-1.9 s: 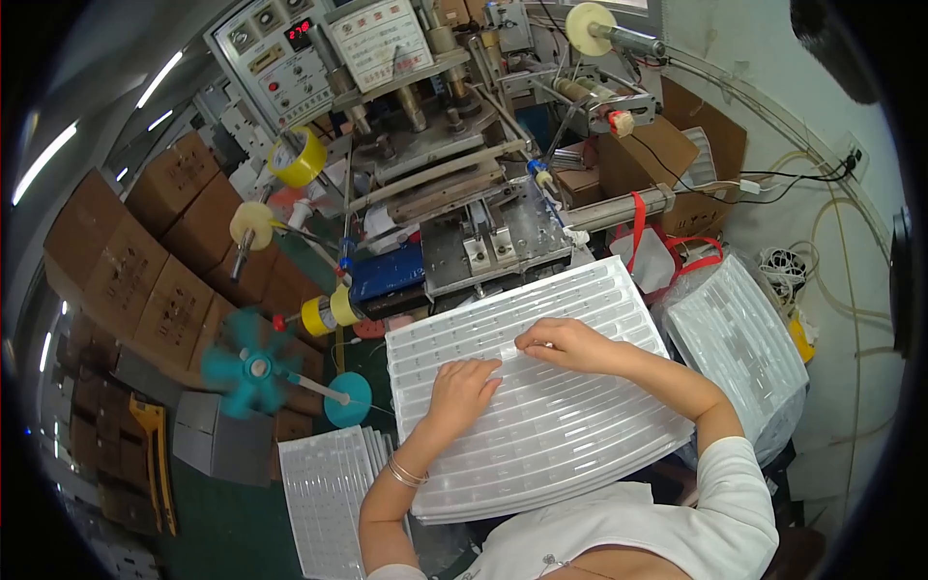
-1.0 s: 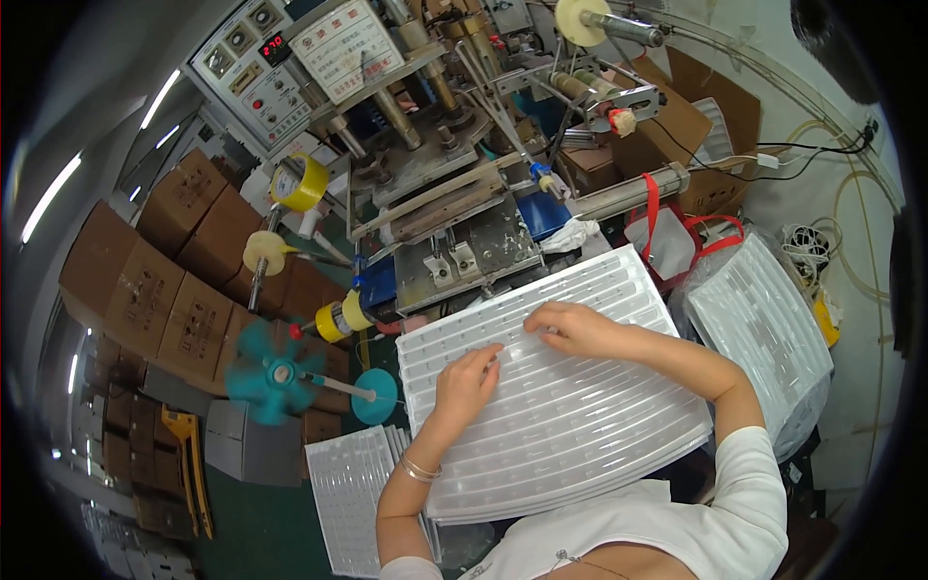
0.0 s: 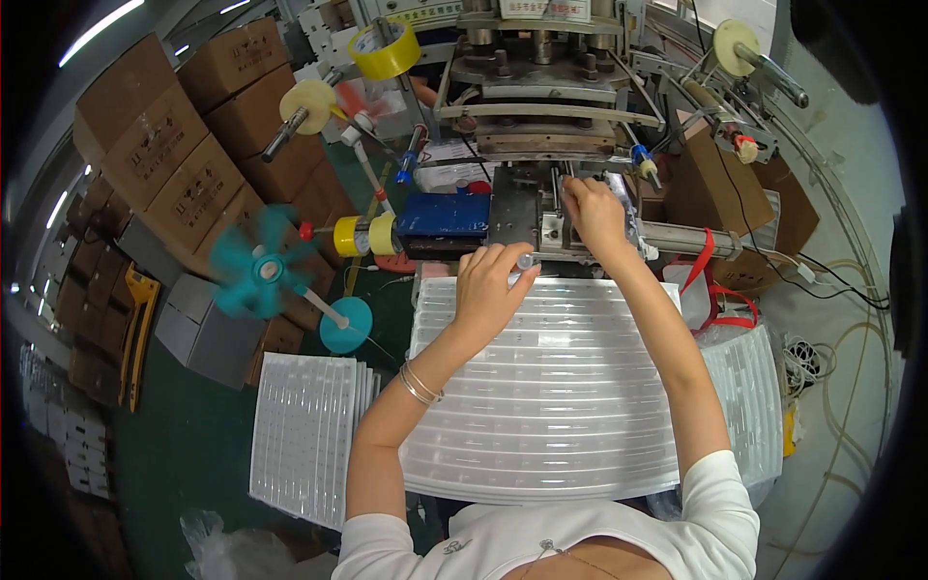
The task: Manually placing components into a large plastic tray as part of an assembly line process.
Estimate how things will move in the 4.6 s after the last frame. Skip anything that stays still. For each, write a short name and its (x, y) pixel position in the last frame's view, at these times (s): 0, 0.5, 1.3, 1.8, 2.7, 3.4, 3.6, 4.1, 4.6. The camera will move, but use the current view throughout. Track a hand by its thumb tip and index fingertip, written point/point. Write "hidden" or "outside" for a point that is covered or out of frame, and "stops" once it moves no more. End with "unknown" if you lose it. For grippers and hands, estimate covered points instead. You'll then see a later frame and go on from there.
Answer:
small translucent plastic tube: (525, 262) (502, 282) (523, 305) hidden hidden hidden hidden hidden hidden
small translucent plastic tube: (566, 184) (555, 189) (541, 181) (534, 176) (564, 306) (512, 290) hidden hidden hidden
small translucent plastic tube: hidden hidden (626, 265) (600, 217) (562, 191) (556, 189) (555, 189) (551, 188) (566, 318)
small translucent plastic tube: hidden hidden hidden hidden hidden (634, 280) (628, 270) (571, 202) (565, 186)
left hand: (536, 271)/(529, 253) (503, 278)/(508, 273) (524, 315)/(528, 308) (558, 208)/(544, 187) (573, 323)/(569, 304) (518, 294)/(515, 283) (509, 274)/(511, 253) (541, 218)/(550, 202) (563, 332)/(566, 309)
right hand: (565, 197)/(566, 186) (581, 307)/(572, 296) (619, 274)/(618, 263) (597, 227)/(603, 211) (613, 323)/(602, 309) (633, 287)/(631, 273) (635, 274)/(630, 264) (576, 213)/(581, 197) (598, 224)/(603, 203)

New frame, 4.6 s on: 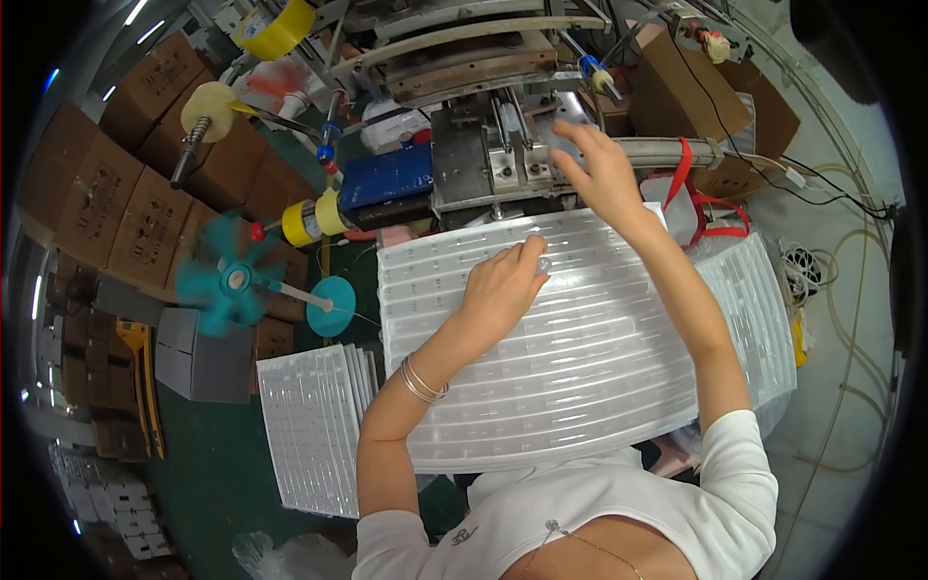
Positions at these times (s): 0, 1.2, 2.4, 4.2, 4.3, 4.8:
small translucent plastic tube: (541, 265) (561, 267) hidden hidden hidden hidden
small translucent plastic tube: hidden hidden hidden (626, 230) (612, 219) (581, 184)
left hand: (541, 280)/(539, 255) (560, 296)/(567, 275) (480, 261)/(477, 239) (518, 283)/(527, 276) (520, 286)/(530, 274) (493, 183)/(473, 162)
right hand: (557, 154)/(558, 130) (625, 270)/(618, 249) (625, 266)/(616, 247) (634, 249)/(626, 232) (619, 239)/(610, 219) (594, 200)/(585, 179)

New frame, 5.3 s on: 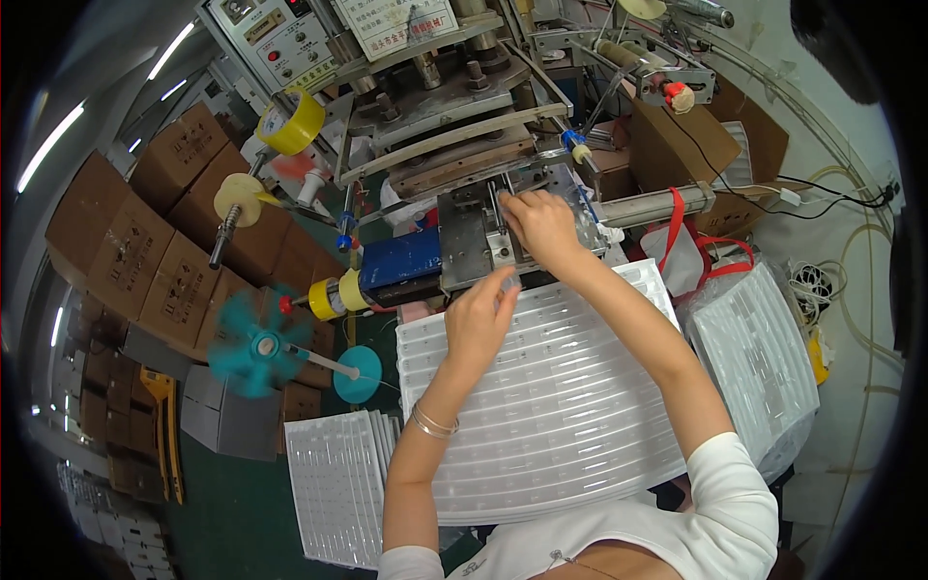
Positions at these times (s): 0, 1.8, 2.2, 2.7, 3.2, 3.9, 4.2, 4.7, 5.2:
small translucent plastic tube: (505, 202) (460, 212) (506, 284) (583, 312) hidden hidden hidden hidden hidden
small translucent plastic tube: hidden (564, 240) (515, 191) (471, 248) (471, 248) (471, 248) (471, 248) (471, 248) (494, 201)
small translucent plastic tube: hidden hidden hidden hidden hidden hidden hidden (466, 355) (567, 220)
left hand: (515, 290)/(507, 271) (487, 228)/(473, 216) (510, 296)/(499, 276) (589, 324)/(582, 303) (621, 332)/(619, 315) (509, 349)/(507, 328) (413, 394)/(411, 394) (437, 387)/(433, 390) (519, 233)/(508, 213)
right hand: (507, 217)/(504, 202) (570, 251)/(572, 234) (501, 214)/(501, 203) (596, 226)/(596, 216) (703, 268)/(701, 262) (604, 310)/(598, 296) (462, 387)/(449, 375) (482, 377)/(467, 357) (568, 239)/(562, 220)

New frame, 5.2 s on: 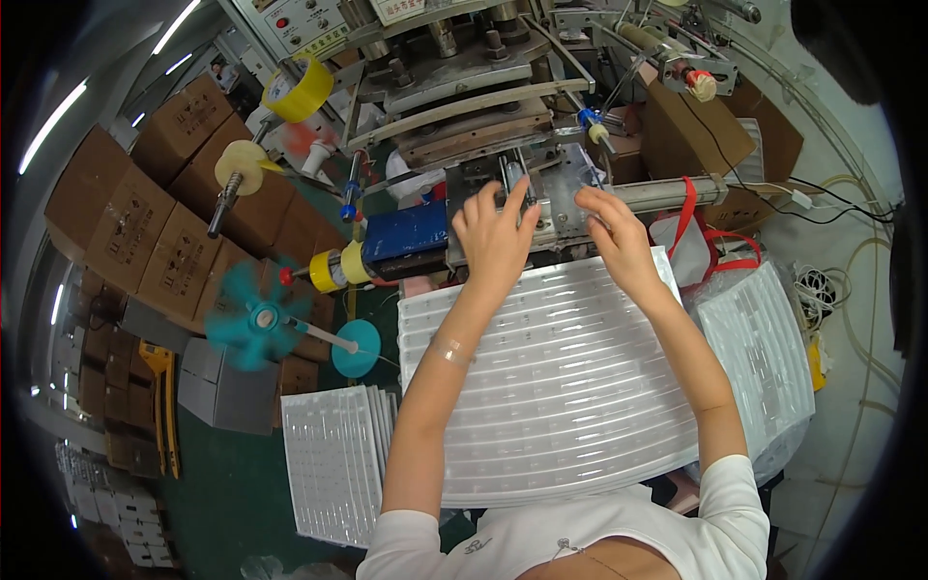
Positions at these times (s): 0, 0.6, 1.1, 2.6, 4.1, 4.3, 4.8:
small translucent plastic tube: (515, 175) (408, 314) (350, 371) hidden hidden hidden hidden
small translucent plastic tube: (583, 202) (519, 178) (516, 184) (508, 208) hidden hidden hidden
small translucent plastic tube: hidden hidden (433, 356) (530, 190) hidden hidden (501, 180)
left hand: (532, 212)/(521, 190) (440, 307)/(430, 288) (346, 345)/(366, 338) (513, 225)/(505, 208) (448, 376)/(449, 364) (462, 357)/(462, 344) (487, 327)/(487, 309)
right hand: (583, 222)/(578, 201) (517, 189)/(519, 170) (448, 368)/(437, 354) (536, 201)/(536, 181) (560, 268)/(555, 259) (569, 265)/(564, 259) (568, 264)/(560, 249)

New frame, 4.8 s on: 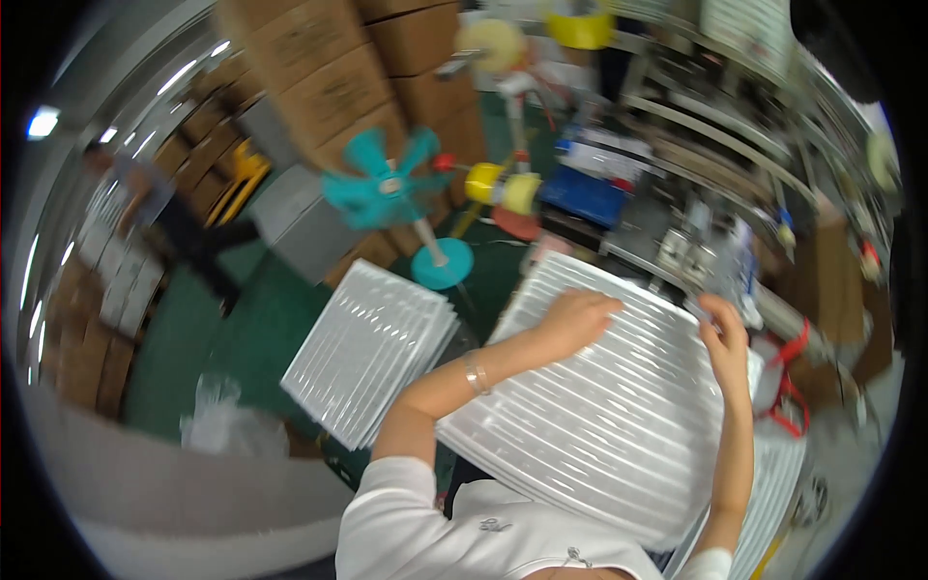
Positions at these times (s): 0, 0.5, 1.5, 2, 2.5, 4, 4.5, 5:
small translucent plastic tube: (699, 217) (710, 224) (575, 298) (588, 335) (588, 348) hidden hidden hidden
small translucent plastic tube: (699, 309) (734, 254) hidden hidden hidden hidden (709, 221) (594, 284)
small translucent plastic tube: hidden hidden hidden (641, 332) (673, 335) (676, 330) (744, 269) (710, 221)
left hand: (610, 323)/(622, 309) (712, 254)/(715, 233) (568, 278)/(581, 286) (594, 331)/(600, 331) (591, 360)/(598, 359) (569, 357)/(581, 347) (711, 255)/(714, 230) (608, 298)/(610, 277)
right hand: (703, 320)/(704, 304) (732, 268)/(743, 250) (609, 365)/(597, 355) (640, 340)/(643, 330) (667, 341)/(668, 330) (675, 340)/(675, 322) (737, 275)/(747, 260) (714, 249)/(728, 233)

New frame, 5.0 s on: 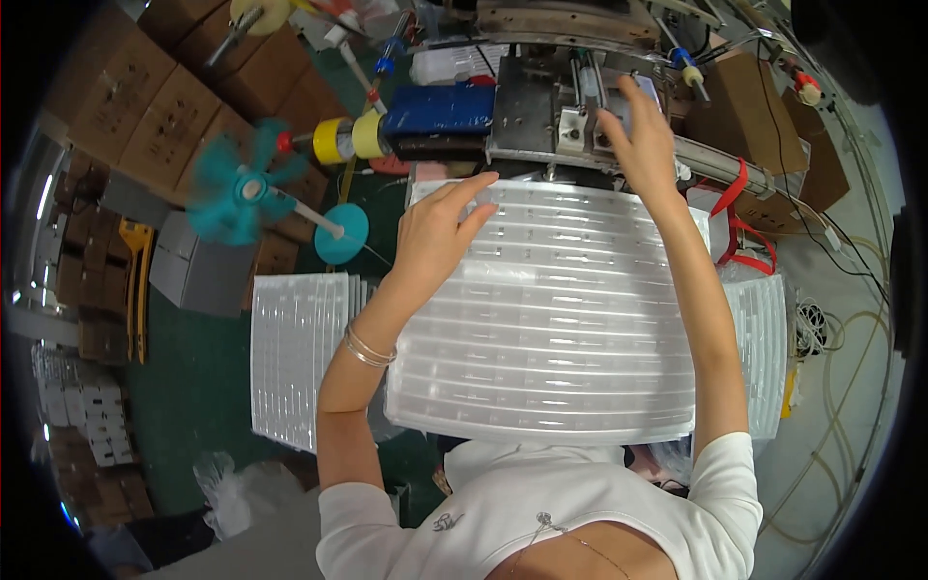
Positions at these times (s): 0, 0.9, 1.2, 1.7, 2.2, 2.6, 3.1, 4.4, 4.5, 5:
small translucent plastic tube: (587, 84) hidden hidden (563, 79) (524, 164) (490, 201) (541, 241) hidden hidden hidden
small translucent plastic tube: hidden (633, 210) (653, 199) (619, 118) (589, 90) (589, 90) hidden (554, 243) (558, 264) hidden
small translucent plastic tube: hidden hidden hidden hidden hidden hidden (564, 276) (589, 85) (589, 85) hidden
left hand: (495, 214)/(487, 190) (511, 284)/(522, 268) (508, 267)/(518, 240) (584, 108)/(573, 83) (529, 181)/(522, 151) (472, 184)/(494, 176) (527, 246)/(543, 243) (553, 258)/(558, 233) (545, 275)/(546, 263) (556, 280)/(569, 264)
right hand: (604, 114)/(615, 91) (624, 217)/(628, 202) (656, 214)/(649, 189) (614, 134)/(621, 115) (599, 110)/(614, 81) (582, 294)/(567, 278) (581, 296)/(563, 282) (597, 101)/(603, 83) (616, 150)/(618, 127) (617, 268)/(611, 254)

